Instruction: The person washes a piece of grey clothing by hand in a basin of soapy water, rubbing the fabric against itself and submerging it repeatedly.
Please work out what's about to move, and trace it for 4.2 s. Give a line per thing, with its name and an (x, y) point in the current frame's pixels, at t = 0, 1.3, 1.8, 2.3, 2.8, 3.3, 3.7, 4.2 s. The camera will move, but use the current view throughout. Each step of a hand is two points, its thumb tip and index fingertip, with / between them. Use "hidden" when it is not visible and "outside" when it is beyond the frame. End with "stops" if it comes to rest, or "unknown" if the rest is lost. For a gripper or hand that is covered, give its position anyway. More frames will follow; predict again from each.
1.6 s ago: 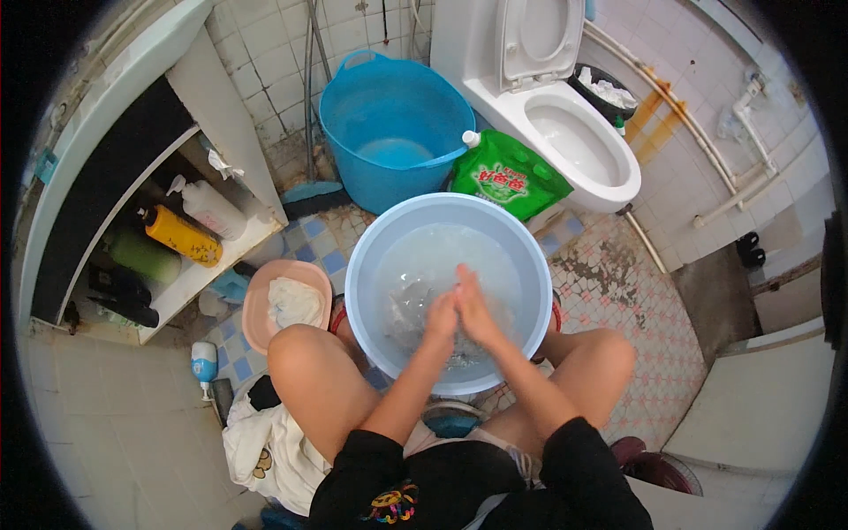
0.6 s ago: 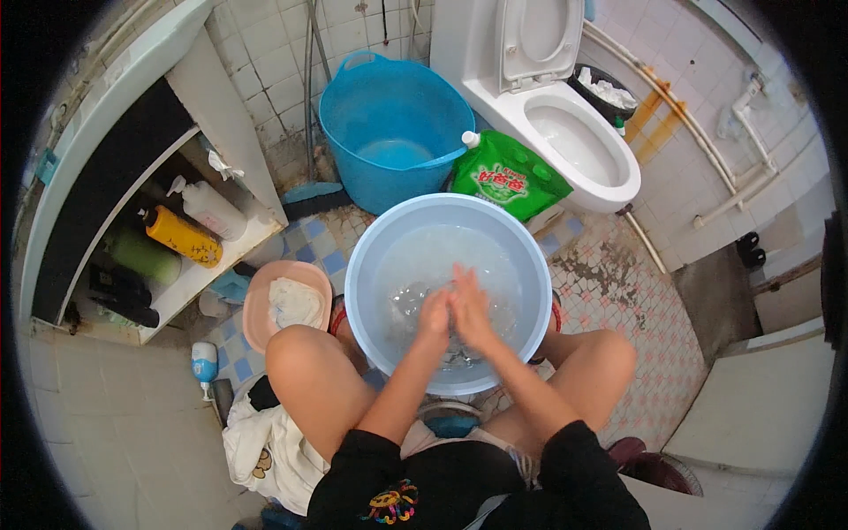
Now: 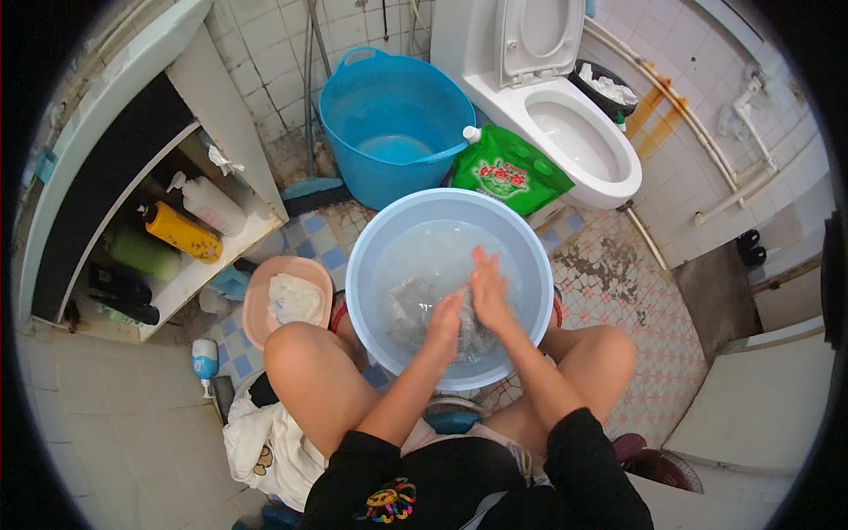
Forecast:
grey piece of clothing: (435, 315) (435, 315) (440, 317) (437, 313) (442, 317) (436, 315) (460, 315) (460, 314)
left hand: (457, 292)/(465, 285) (459, 294)/(468, 286) (446, 285)/(456, 279) (462, 295)/(472, 291) (446, 289)/(457, 282) (452, 291)/(462, 284) (448, 282)/(451, 286) (448, 277)/(448, 275)
right hand: (470, 281)/(473, 256) (471, 275)/(474, 256) (450, 298)/(449, 273) (479, 271)/(482, 249) (452, 291)/(450, 269) (465, 283)/(459, 265) (488, 268)/(482, 281) (478, 275)/(480, 279)

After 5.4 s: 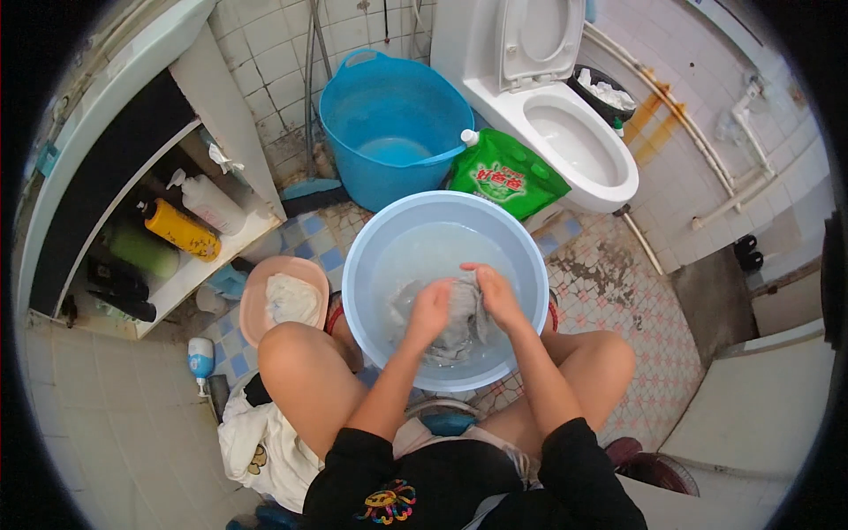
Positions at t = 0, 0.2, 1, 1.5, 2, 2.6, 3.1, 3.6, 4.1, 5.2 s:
grey piece of clothing: (454, 318) (454, 322) (454, 307) (443, 315) (437, 320) (441, 327) (434, 325) (438, 325) (446, 325) (457, 309)
left hand: (449, 290)/(457, 288) (449, 285)/(450, 275) (431, 275)/(432, 268) (432, 279)/(444, 281) (458, 294)/(458, 284) (438, 287)/(443, 279) (465, 301)/(468, 292) (443, 288)/(451, 284) (446, 291)/(452, 286) (432, 283)/(436, 280)
right hand: (481, 273)/(468, 268) (461, 302)/(459, 291) (468, 277)/(470, 263) (441, 305)/(444, 280) (461, 285)/(467, 267) (442, 301)/(443, 277) (476, 278)/(476, 264) (443, 305)/(444, 280) (458, 286)/(458, 270) (493, 265)/(492, 264)

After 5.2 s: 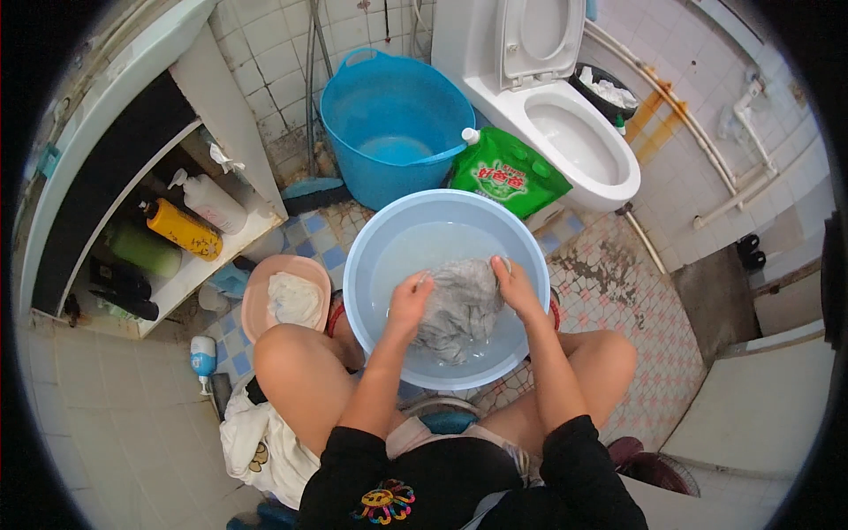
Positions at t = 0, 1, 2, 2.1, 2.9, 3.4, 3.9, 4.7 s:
grey piece of clothing: (457, 307) (453, 307) (430, 317) (426, 317) (453, 308) (435, 318) (431, 317) (459, 316)
left hand: (433, 281)/(436, 278) (435, 297)/(428, 300) (452, 292)/(461, 284) (439, 287)/(450, 281) (434, 285)/(448, 279) (438, 286)/(449, 279) (454, 294)/(461, 288) (451, 301)/(446, 281)
right hand: (493, 262)/(493, 261) (507, 290)/(506, 267) (458, 279)/(459, 265) (439, 298)/(440, 278) (483, 263)/(472, 262) (443, 300)/(447, 279) (470, 277)/(470, 267) (489, 288)/(479, 282)

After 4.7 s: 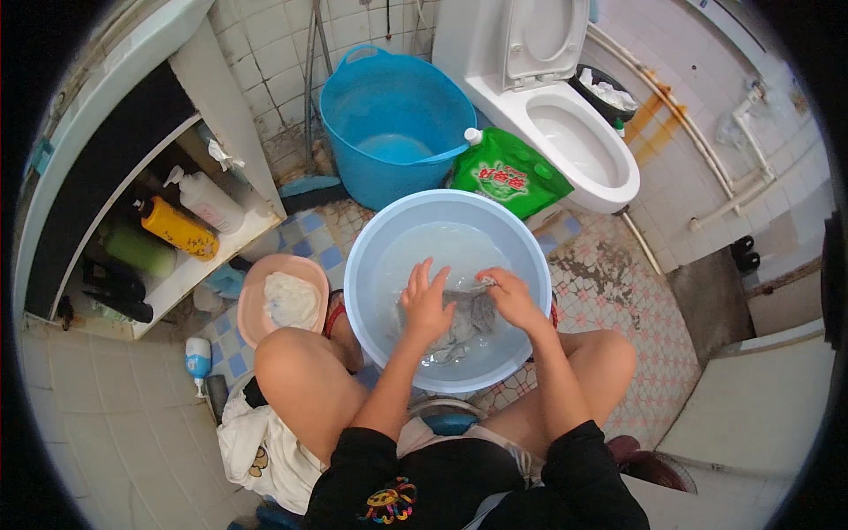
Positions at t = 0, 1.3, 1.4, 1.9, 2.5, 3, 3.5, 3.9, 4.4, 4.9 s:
grey piece of clothing: (461, 318) (417, 321) (426, 324) (431, 320) (444, 319) (426, 319) (435, 313) (434, 318) (431, 323) (462, 314)
left hand: (453, 303)/(448, 282) (453, 294)/(460, 290) (441, 285)/(446, 279) (464, 300)/(474, 294) (425, 277)/(433, 271) (453, 290)/(463, 285) (457, 297)/(465, 292) (457, 295)/(467, 291) (460, 298)/(469, 292) (459, 297)/(465, 297)
right hand: (491, 290)/(482, 284) (462, 283)/(459, 271) (449, 295)/(447, 279) (488, 276)/(480, 271) (450, 290)/(445, 278) (461, 282)/(459, 263) (472, 266)/(464, 256) (482, 270)/(471, 262) (466, 281)/(459, 269) (490, 267)/(481, 271)

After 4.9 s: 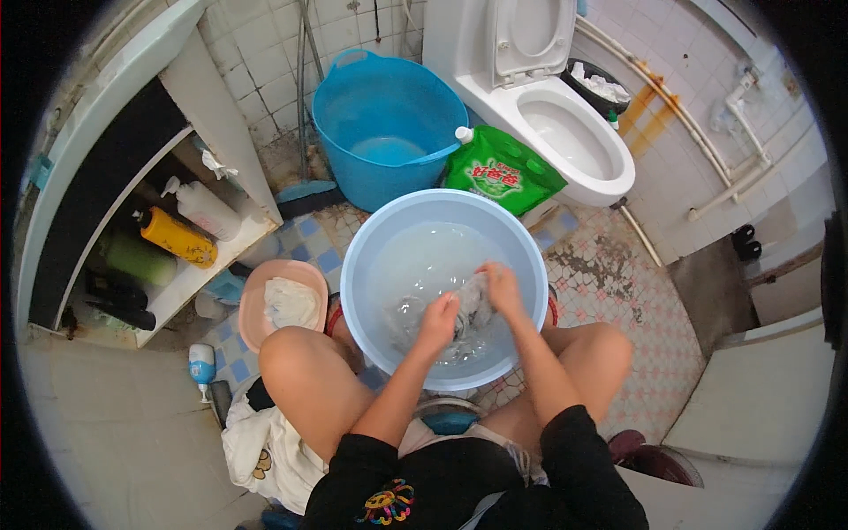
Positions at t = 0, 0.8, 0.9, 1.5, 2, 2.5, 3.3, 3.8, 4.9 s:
grey piece of clothing: (457, 313) (438, 326) (431, 324) (432, 325) (436, 322) (444, 321) (436, 324) (443, 323) (435, 325)
left hand: (453, 296)/(459, 296) (426, 282)/(437, 298) (436, 286)/(447, 300) (426, 280)/(444, 297) (450, 283)/(463, 301) (425, 284)/(443, 297) (425, 286)/(442, 298) (411, 275)/(426, 286) (421, 287)/(439, 298)
right hand: (483, 264)/(474, 269) (445, 288)/(454, 294) (446, 287)/(457, 294) (441, 294)/(449, 299) (465, 275)/(471, 284) (452, 283)/(458, 289) (442, 295)/(450, 298) (443, 296)/(449, 297) (439, 298)/(444, 302)

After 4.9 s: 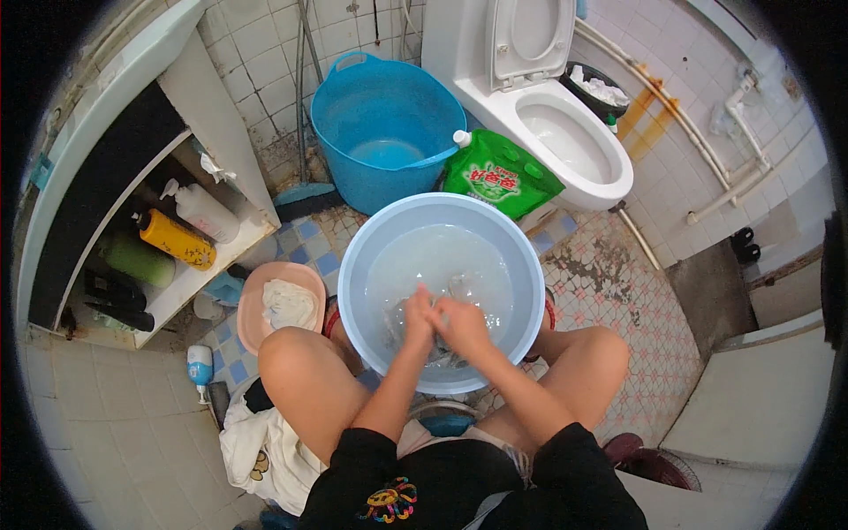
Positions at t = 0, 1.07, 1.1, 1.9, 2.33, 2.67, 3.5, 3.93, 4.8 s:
grey piece of clothing: (437, 327) (452, 323) (449, 322) (456, 320) (453, 321) (450, 321) (439, 323) (454, 317) (450, 310)
left hand: (425, 289)/(443, 301) (438, 287)/(444, 297) (435, 286)/(440, 294) (440, 292)/(448, 306) (443, 292)/(440, 301) (439, 283)/(437, 286) (437, 289)/(446, 307) (448, 294)/(458, 306) (430, 281)/(433, 285)
right hand: (443, 301)/(447, 304) (485, 270)/(481, 280) (478, 275)/(476, 284) (470, 276)/(473, 281) (481, 268)/(478, 280) (469, 281)/(472, 289) (458, 288)/(463, 298) (472, 276)/(472, 287) (485, 271)/(482, 269)

